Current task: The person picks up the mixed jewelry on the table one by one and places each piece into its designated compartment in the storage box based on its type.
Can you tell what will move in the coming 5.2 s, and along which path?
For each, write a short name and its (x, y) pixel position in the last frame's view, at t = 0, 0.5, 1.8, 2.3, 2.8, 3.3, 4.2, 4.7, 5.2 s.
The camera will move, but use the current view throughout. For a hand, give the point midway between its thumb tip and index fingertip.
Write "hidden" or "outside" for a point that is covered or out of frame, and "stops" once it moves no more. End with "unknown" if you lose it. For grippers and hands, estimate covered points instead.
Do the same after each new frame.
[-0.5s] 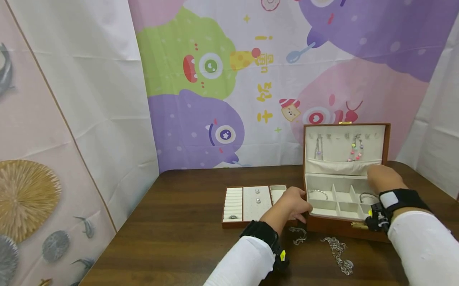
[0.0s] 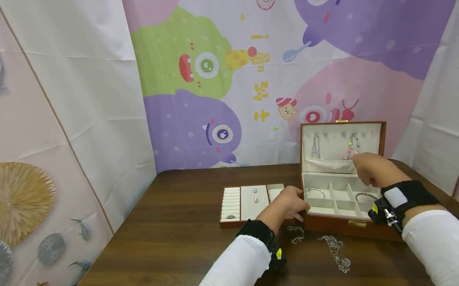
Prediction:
thin silver necklace: (296, 234) (296, 234) (293, 236) (294, 238) (294, 241) (297, 242) (319, 229) (320, 223) (335, 211)
left hand: (301, 198) (299, 197) (281, 217) (281, 219) (281, 220) (277, 219) (302, 225) (314, 227) (305, 232)

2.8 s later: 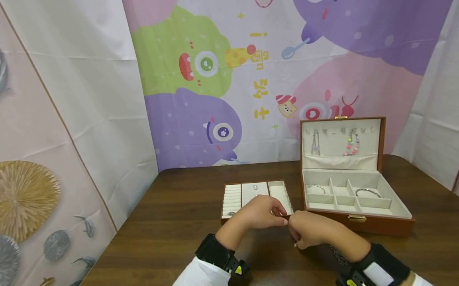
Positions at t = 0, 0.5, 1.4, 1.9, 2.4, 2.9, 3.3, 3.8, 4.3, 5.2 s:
thin silver necklace: (294, 237) (297, 238) (317, 224) (318, 218) (334, 206) (321, 175) (299, 169) (285, 221) (282, 213) (299, 225)
left hand: (281, 216) (277, 215) (301, 221) (312, 222) (304, 227) (280, 196) (259, 178) (260, 173) (283, 192) (288, 197)
right hand: (294, 238) (292, 229) (299, 178) (301, 179) (338, 154) (354, 146) (328, 160) (299, 224) (284, 191) (294, 190)

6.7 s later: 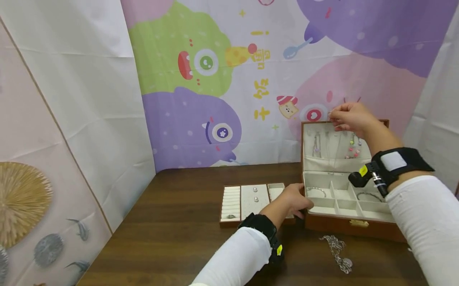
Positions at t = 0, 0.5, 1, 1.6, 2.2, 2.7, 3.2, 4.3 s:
thin silver necklace: (334, 151) (330, 147) (328, 151) (326, 152) hidden hidden hidden (327, 144)
left hand: (302, 192) (303, 193) (303, 193) (303, 193) (304, 192) (305, 193) (305, 178) (316, 164)
right hand: (319, 117) (320, 116) (320, 127) (319, 132) unknown

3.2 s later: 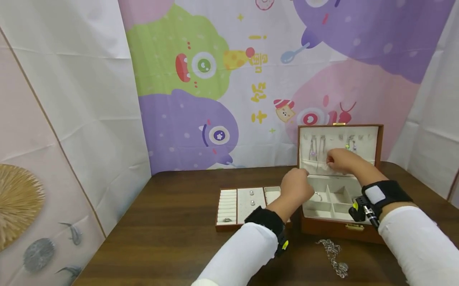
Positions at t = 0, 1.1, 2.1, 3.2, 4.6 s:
left hand: (301, 181) (312, 167) (310, 171) (309, 176) (279, 230)

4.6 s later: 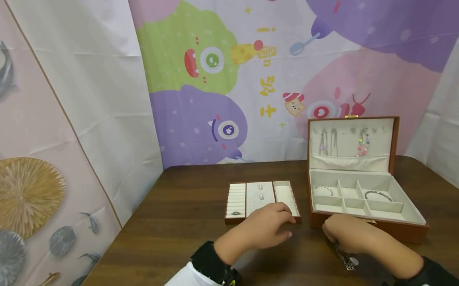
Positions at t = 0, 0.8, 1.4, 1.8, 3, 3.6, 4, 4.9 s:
chunky silver chain necklace with round pendant: (344, 254) (335, 250) (303, 228) (289, 226) (274, 220) (305, 235) (304, 251) (298, 244)
left hand: (287, 224) (294, 226) (297, 214) (283, 198) (264, 182) (281, 230) (295, 217) (286, 206)
right hand: (331, 236) (317, 228) (300, 198) (296, 194) (284, 231) (302, 201) (288, 217) (290, 208)

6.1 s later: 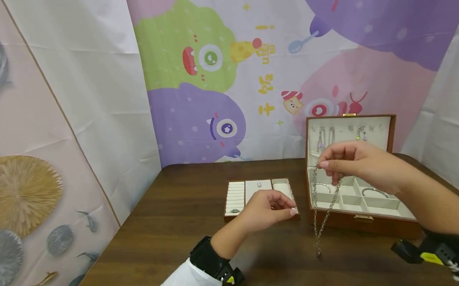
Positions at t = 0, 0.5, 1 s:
chunky silver chain necklace with round pendant: (323, 208) (349, 160) (328, 137)
left hand: (290, 207) (297, 202) (304, 193)
right hand: (314, 166) (330, 109) (320, 97)

